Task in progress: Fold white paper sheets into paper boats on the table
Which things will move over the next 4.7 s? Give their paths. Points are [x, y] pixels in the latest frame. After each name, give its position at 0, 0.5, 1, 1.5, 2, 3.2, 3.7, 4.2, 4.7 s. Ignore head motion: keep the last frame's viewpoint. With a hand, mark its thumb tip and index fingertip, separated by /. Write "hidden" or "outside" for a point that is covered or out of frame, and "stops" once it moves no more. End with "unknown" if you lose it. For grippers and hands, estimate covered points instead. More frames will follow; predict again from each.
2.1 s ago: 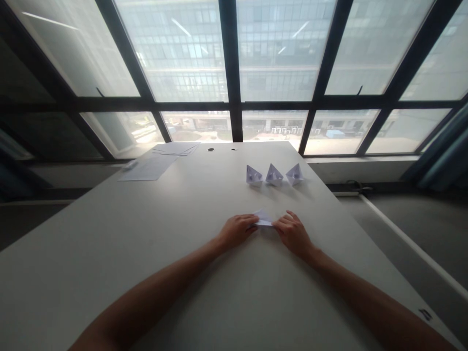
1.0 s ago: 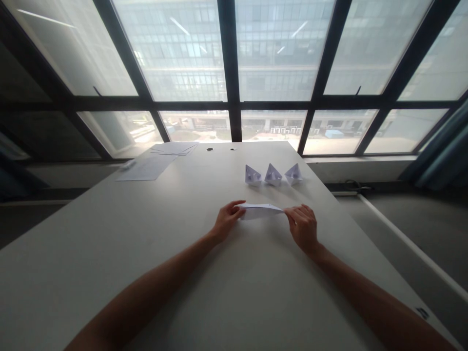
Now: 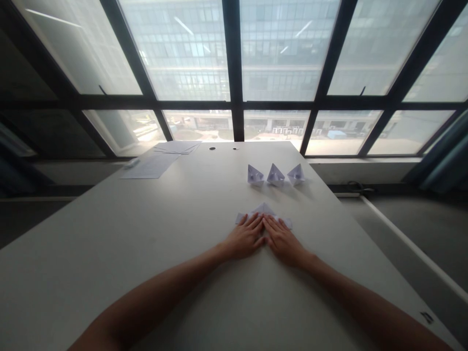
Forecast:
left hand: [266, 240]/[269, 219] [258, 235]/[251, 215] [251, 226]/[241, 206] [261, 233]/[262, 217] [262, 231]/[257, 212] [257, 226]/[254, 212] [255, 223]/[254, 216] [251, 219]/[254, 216] [253, 218]/[254, 201]
right hand: [269, 236]/[264, 219] [272, 237]/[276, 220] [276, 235]/[282, 219] [273, 234]/[272, 217] [269, 235]/[265, 220] [265, 226]/[267, 215] [267, 223]/[268, 217] [273, 215]/[277, 201] [275, 215]/[268, 209]

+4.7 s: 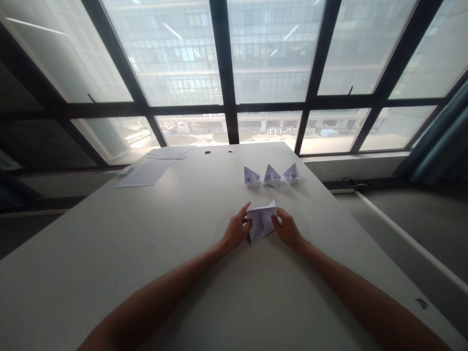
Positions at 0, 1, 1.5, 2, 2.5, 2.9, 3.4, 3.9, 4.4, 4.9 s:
white folded paper sheet: [262, 220] [259, 223] [267, 217] [268, 213] [270, 206] [273, 204] stops
left hand: [252, 219]/[252, 202] [250, 220]/[255, 209] [256, 229]/[257, 204] [249, 226]/[261, 210] [256, 218]/[250, 202] [252, 214]/[248, 209] [252, 215]/[251, 216] [254, 218]/[255, 220] [256, 219]/[255, 213] [257, 219]/[257, 219]
right hand: [273, 215]/[266, 209] [272, 223]/[259, 211] [273, 213]/[267, 204] [278, 207]/[271, 205] [277, 211]/[279, 203] [271, 214]/[273, 208] [274, 210]/[276, 208] [274, 211]/[276, 209] stops

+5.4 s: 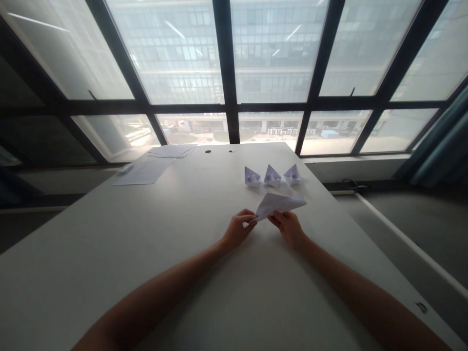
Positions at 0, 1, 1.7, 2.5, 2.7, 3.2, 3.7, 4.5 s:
white folded paper sheet: [274, 204] [275, 206] [275, 205] [261, 203] stops
left hand: [257, 221]/[260, 221] [255, 217]/[257, 218] [255, 215]/[255, 216] [247, 208]/[244, 215] stops
right hand: [274, 212]/[274, 212] [271, 213]/[271, 212] [271, 214]/[271, 212] [291, 201]/[281, 205] [282, 206]/[280, 207] [285, 207]/[282, 203] [279, 211]/[277, 212] [284, 206]/[284, 206]

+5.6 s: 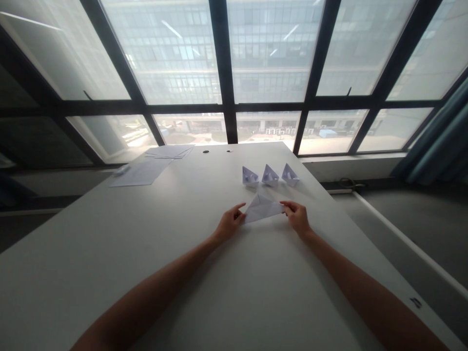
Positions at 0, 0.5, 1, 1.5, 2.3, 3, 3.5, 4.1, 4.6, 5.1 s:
white folded paper sheet: [261, 209] [264, 220] [262, 222] [263, 222] [262, 223] [260, 222] [255, 215] stops
left hand: [246, 214]/[248, 206] [248, 235]/[265, 225] [259, 239]/[264, 220] [254, 233]/[263, 219] [259, 233]/[264, 219] [259, 244]/[266, 226] [251, 229]/[257, 218] [254, 226]/[250, 210] [251, 226]/[250, 210] [244, 220]/[250, 207]
right hand: [284, 206]/[280, 203] [281, 214]/[279, 216] [263, 228]/[262, 215] [271, 223]/[277, 208] [263, 228]/[264, 213] [265, 227]/[261, 214] [266, 226]/[263, 216] [266, 225]/[261, 219] [269, 223]/[261, 212] [269, 221]/[264, 209]

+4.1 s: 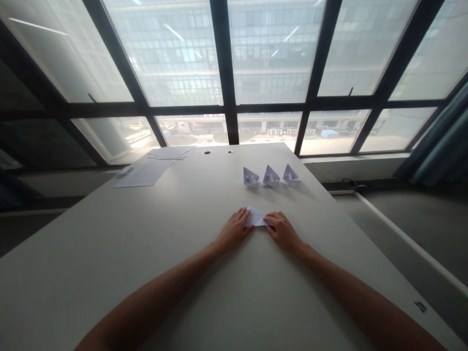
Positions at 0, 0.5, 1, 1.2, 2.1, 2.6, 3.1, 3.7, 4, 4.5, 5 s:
white folded paper sheet: [256, 217] [257, 217] [258, 219] [257, 219] [257, 229] [258, 230] [256, 234] [257, 230] [255, 233] [253, 229] [257, 232]
left hand: [254, 227]/[251, 211] [252, 227]/[251, 211] [245, 221]/[251, 208] [245, 218]/[251, 208] [252, 227]/[254, 212] [258, 235]/[260, 217] [256, 234]/[258, 216] [259, 241]/[257, 214] [253, 229]/[256, 214] [245, 217]/[250, 206] [256, 247]/[260, 217]
right hand: [267, 226]/[262, 220] [270, 224]/[262, 213] [270, 222]/[265, 210] [269, 220]/[265, 209] [264, 240]/[256, 219] [260, 240]/[257, 217] [259, 234]/[257, 218] [263, 229]/[259, 213] [256, 239]/[254, 219] [257, 237]/[255, 218] [263, 232]/[260, 215]

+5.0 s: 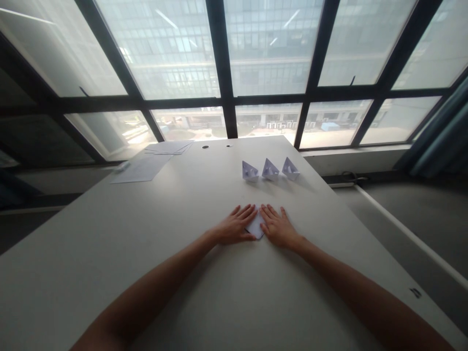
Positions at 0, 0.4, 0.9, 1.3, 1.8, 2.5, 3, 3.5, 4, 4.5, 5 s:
white folded paper sheet: [256, 224] [258, 218] [260, 219] [261, 222] [263, 224] [259, 219] [259, 219] [261, 217] [256, 216] [262, 216] [263, 217]
left hand: [256, 239]/[259, 210] [253, 225]/[255, 216] [250, 215]/[250, 218] [250, 214]/[253, 210] [256, 226]/[265, 214] [255, 227]/[260, 210] [259, 230]/[260, 211] [261, 232]/[262, 211] [256, 230]/[247, 209] [259, 229]/[259, 210] [258, 227]/[260, 213]
right hand: [262, 224]/[259, 208] [265, 220]/[263, 206] [268, 214]/[266, 218] [269, 212]/[267, 212] [266, 216]/[263, 215] [248, 236]/[254, 213] [255, 225]/[259, 209] [263, 218]/[268, 203] [262, 223]/[264, 209] [265, 219]/[265, 207] [270, 213]/[271, 207]

